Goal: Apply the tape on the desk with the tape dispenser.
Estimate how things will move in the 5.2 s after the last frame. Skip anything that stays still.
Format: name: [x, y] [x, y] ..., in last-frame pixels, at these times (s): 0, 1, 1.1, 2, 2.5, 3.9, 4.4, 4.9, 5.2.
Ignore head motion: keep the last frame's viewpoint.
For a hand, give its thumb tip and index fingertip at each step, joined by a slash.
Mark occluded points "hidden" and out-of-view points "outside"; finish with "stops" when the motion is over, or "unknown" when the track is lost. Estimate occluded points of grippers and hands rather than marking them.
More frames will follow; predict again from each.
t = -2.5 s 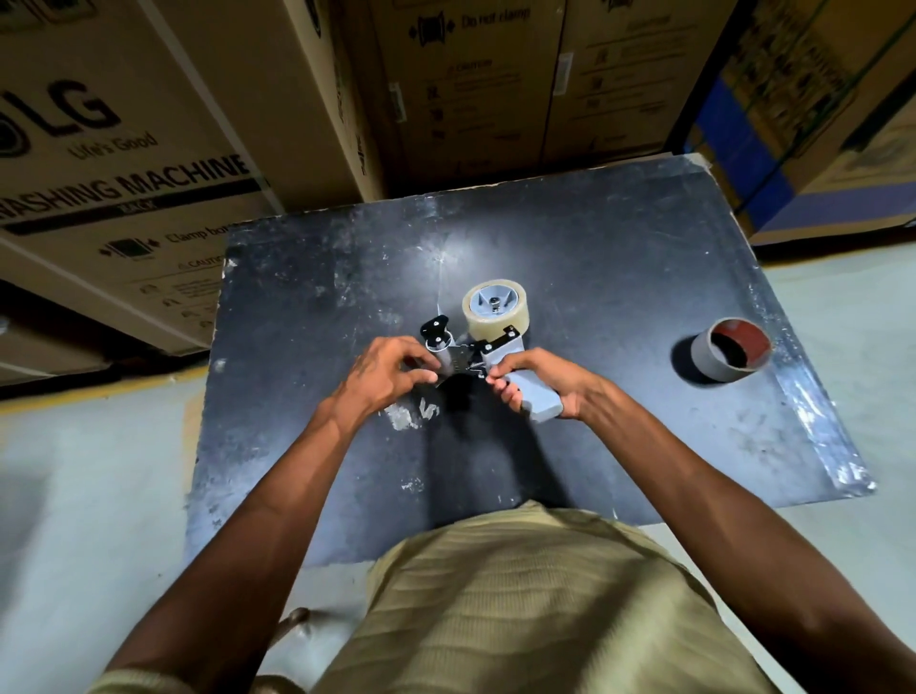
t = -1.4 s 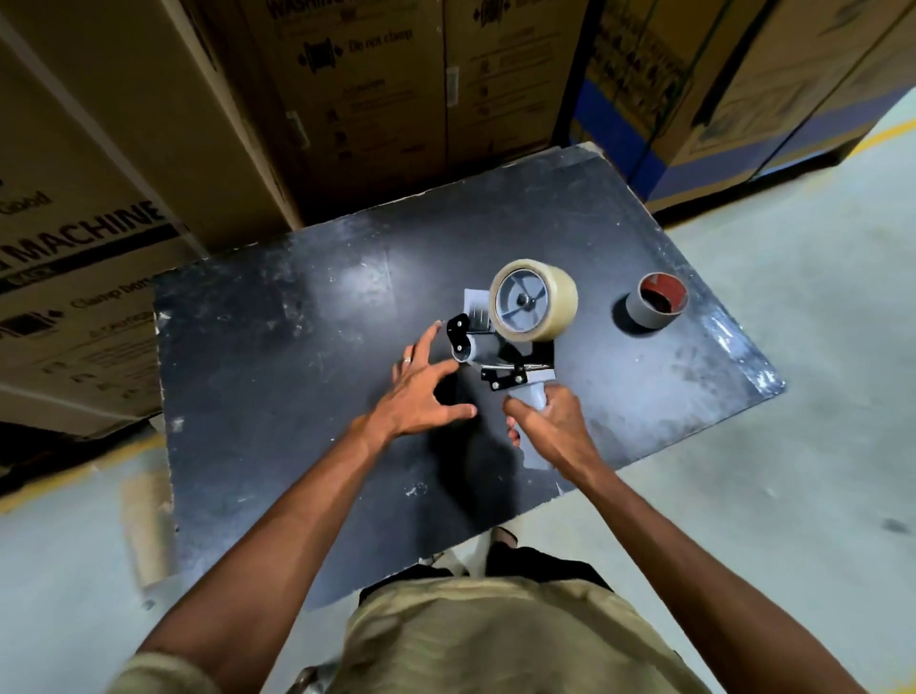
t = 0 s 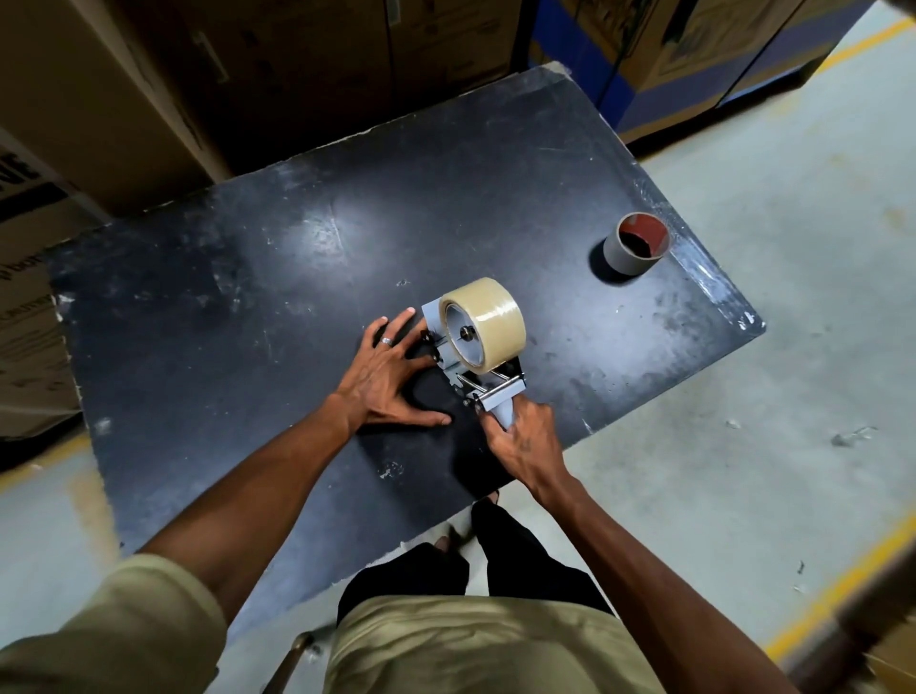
tape dispenser with clear tape roll: [478, 358] [482, 374] [484, 378] [513, 427] [514, 428] [529, 447] [555, 483] stops
left hand: [448, 418]/[439, 359] [450, 415]/[449, 348] [449, 414]/[446, 347] [448, 416]/[456, 335] [462, 444]/[462, 357] [470, 457]/[460, 402] [500, 508]/[486, 421] [502, 493]/[485, 432] [501, 492]/[483, 428]
right hand: [485, 407]/[502, 413] [495, 426]/[511, 430] [496, 433]/[512, 439] [528, 484]/[559, 492] [528, 485]/[559, 497] [549, 509]/[567, 513] [572, 550]/[594, 560] [572, 557]/[585, 572] [578, 561]/[602, 581]

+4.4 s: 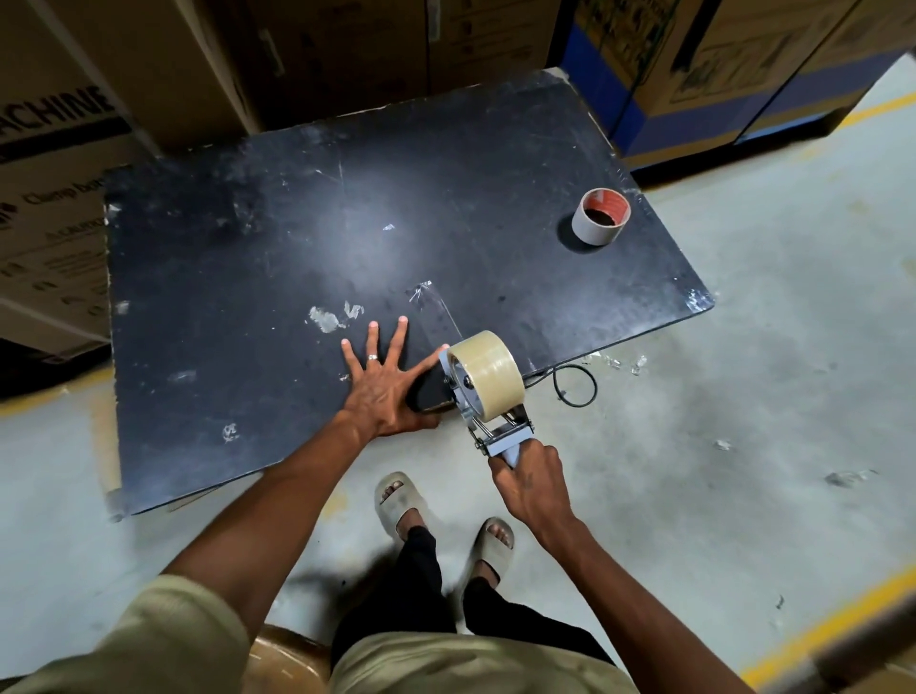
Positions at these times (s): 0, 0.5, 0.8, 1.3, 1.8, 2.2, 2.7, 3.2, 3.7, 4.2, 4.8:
tape dispenser with clear tape roll: [488, 398] [485, 391] [484, 395] [492, 412] [502, 421] [499, 422] [494, 425] [517, 443] [526, 440] [546, 441] [553, 421]
left hand: [441, 423]/[439, 344] [446, 412]/[441, 360] [446, 413]/[439, 357] [449, 411]/[447, 346] [448, 411]/[447, 347] [444, 412]/[447, 347] [446, 410]/[447, 347] [449, 410]/[447, 348] [451, 411]/[447, 348] [437, 438]/[439, 357] [448, 435]/[461, 379]
right hand: [495, 459]/[513, 468] [490, 457]/[498, 470] [496, 463]/[511, 478] [500, 479]/[514, 494] [508, 493]/[519, 502] [508, 489]/[516, 501] [500, 487]/[504, 499] [524, 499]/[529, 517] [537, 507]/[541, 517] [554, 514]/[558, 520] [538, 476]/[544, 479]

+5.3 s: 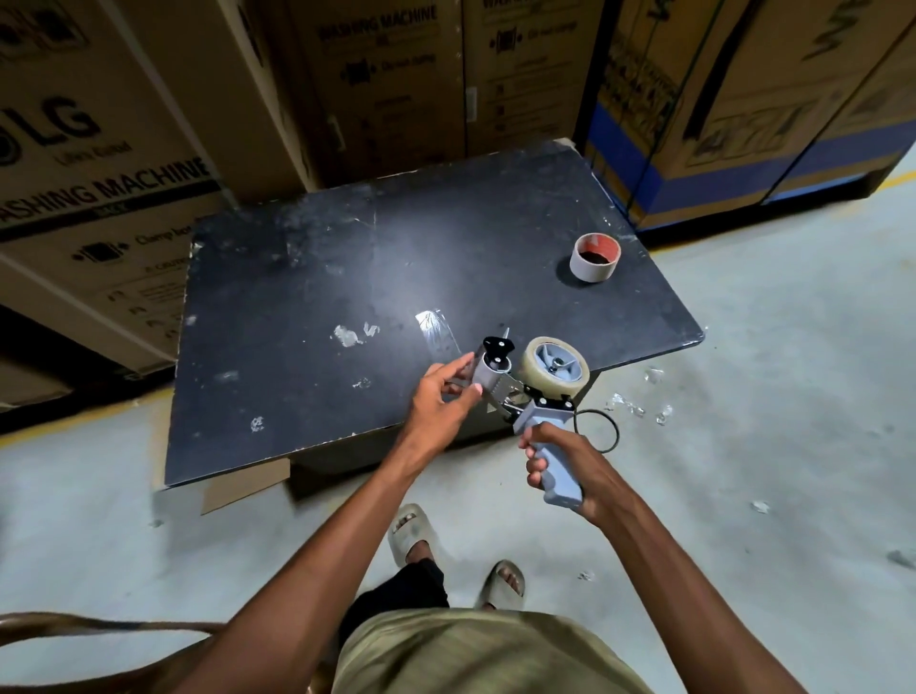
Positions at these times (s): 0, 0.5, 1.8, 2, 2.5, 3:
tape dispenser with clear tape roll: [538, 401] [547, 380] [503, 236] [494, 225] [473, 210] [466, 211]
left hand: [477, 387]/[471, 354] [480, 360]/[484, 352] [402, 256]/[408, 239] [399, 259]/[407, 245] [370, 269]/[374, 250] [360, 278]/[364, 259]
right hand: [524, 439]/[520, 445] [536, 417]/[531, 425] [495, 264]/[493, 267] [478, 251]/[481, 257] [469, 248]/[471, 248] [457, 249]/[468, 251]

